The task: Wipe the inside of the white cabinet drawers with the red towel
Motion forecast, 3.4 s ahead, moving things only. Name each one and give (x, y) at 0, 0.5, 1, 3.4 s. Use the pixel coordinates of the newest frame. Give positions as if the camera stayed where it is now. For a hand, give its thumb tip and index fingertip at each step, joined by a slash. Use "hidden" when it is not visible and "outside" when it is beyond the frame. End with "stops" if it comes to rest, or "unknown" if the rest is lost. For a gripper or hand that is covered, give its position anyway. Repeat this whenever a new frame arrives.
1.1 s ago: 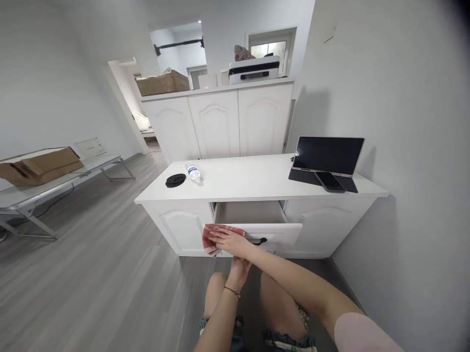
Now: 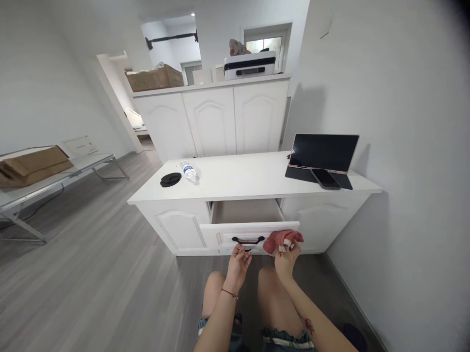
red patterned towel: (283, 242) (247, 250) (221, 233) (290, 292)
left hand: (246, 250)/(240, 245) (228, 265)/(227, 264) (228, 273)/(226, 277) (254, 245)/(258, 251)
right hand: (279, 244)/(280, 239) (248, 250)/(250, 247) (232, 239)/(232, 233) (297, 288)/(298, 290)

